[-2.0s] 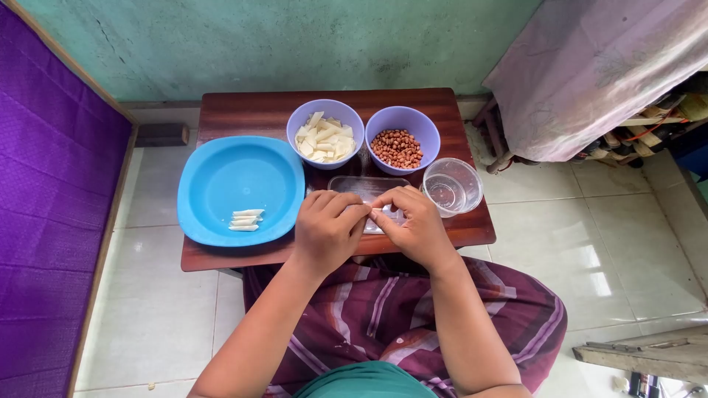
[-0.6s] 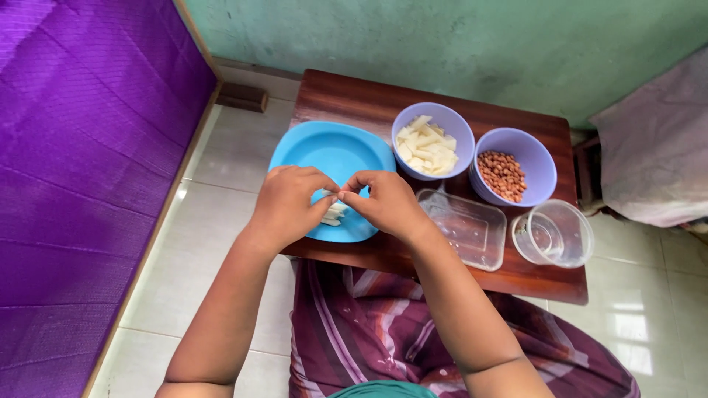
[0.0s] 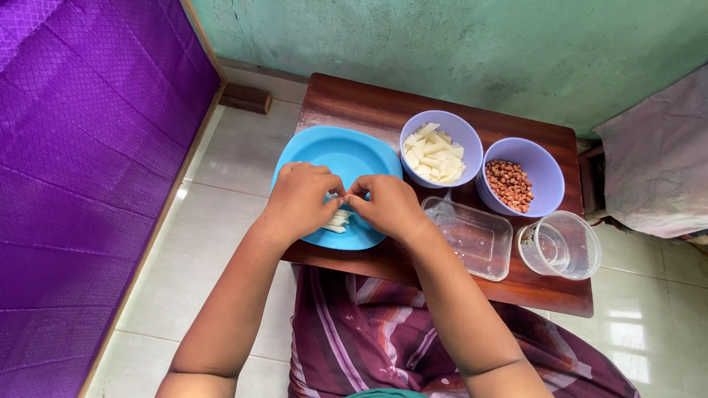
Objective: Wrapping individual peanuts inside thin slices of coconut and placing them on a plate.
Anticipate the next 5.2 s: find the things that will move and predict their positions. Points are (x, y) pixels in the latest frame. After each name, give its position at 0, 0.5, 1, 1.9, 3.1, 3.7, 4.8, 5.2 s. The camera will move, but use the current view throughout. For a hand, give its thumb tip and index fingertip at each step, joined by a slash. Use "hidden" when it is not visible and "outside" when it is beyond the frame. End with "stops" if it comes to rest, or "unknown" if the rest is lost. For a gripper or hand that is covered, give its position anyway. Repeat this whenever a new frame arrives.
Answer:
small rolled white wrap: (344, 198) (342, 202) (343, 203) (344, 207) hidden (336, 214) stops
left hand: (335, 203)/(339, 197) (334, 201)/(338, 197) (331, 201)/(335, 198) (330, 204)/(335, 202) (375, 225)/(375, 219) (454, 251)/(456, 237) (456, 260)/(459, 232) (454, 259)/(458, 231)
right hand: (356, 199)/(356, 204) (353, 198)/(355, 204) (354, 203)/(353, 202) (356, 203)/(354, 206) (389, 225)/(388, 218) (466, 249)/(470, 236) (466, 255)/(472, 237) (464, 254)/(469, 238)

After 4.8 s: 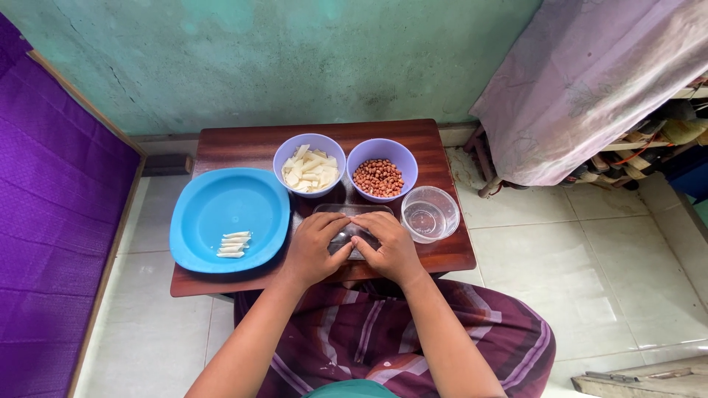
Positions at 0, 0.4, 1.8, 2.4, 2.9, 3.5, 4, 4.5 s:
left hand: (353, 245)/(350, 221) (352, 244)/(349, 221) (352, 245)/(350, 221) (352, 245)/(350, 222) (351, 244)/(350, 225) (307, 215)/(310, 207) (305, 183)/(305, 180) (311, 168)/(308, 173)
right hand: (351, 237)/(351, 221) (350, 237)/(351, 223) (352, 236)/(353, 222) (351, 236)/(353, 222) (355, 236)/(354, 229) (347, 217)/(343, 209) (324, 180)/(323, 172) (323, 178)/(313, 158)

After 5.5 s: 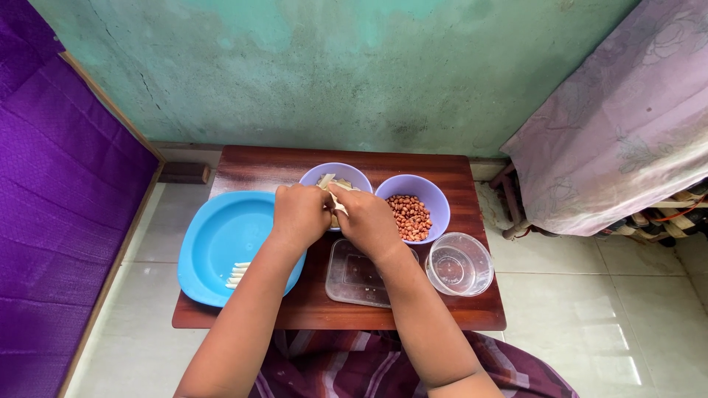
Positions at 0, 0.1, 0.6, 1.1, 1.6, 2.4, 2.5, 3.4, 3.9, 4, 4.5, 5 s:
thin white slice: (337, 203) (336, 203) (334, 195) (333, 200) (329, 203) (326, 203) (325, 205) (332, 245) (358, 277) stops
left hand: (327, 207)/(326, 212) (326, 203)/(328, 205) (325, 199)/(325, 198) (322, 203)/(324, 203) (319, 202)/(321, 202) (310, 204)/(313, 204) (310, 206)/(314, 205) (318, 235)/(309, 228) (348, 269)/(361, 264) (350, 270)/(363, 265) (354, 280)/(363, 271) (358, 283)/(362, 272)
right hand: (340, 215)/(332, 190) (339, 216)/(330, 189) (329, 205)/(326, 180) (330, 209)/(326, 193) (335, 209)/(326, 191) (343, 207)/(328, 190) (343, 209)/(328, 193) (350, 255)/(346, 252) (368, 290)/(357, 286) (366, 290)/(356, 286) (365, 292)/(361, 289) (361, 286)/(363, 284)

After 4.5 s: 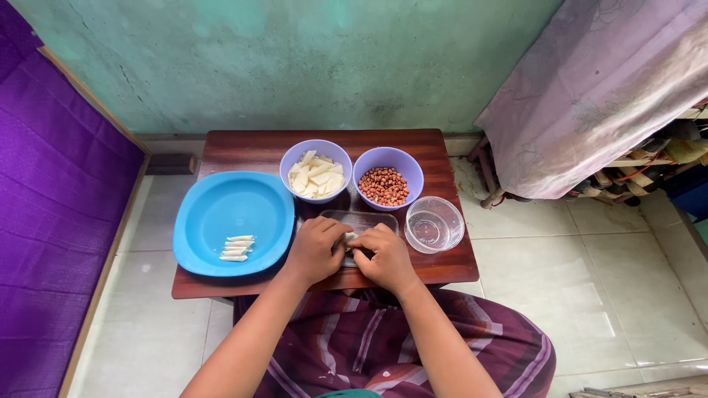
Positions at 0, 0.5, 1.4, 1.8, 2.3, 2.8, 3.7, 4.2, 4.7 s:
left hand: (344, 241)/(352, 232) (348, 244)/(351, 234) (353, 253)/(352, 235) (352, 250)/(353, 231) stops

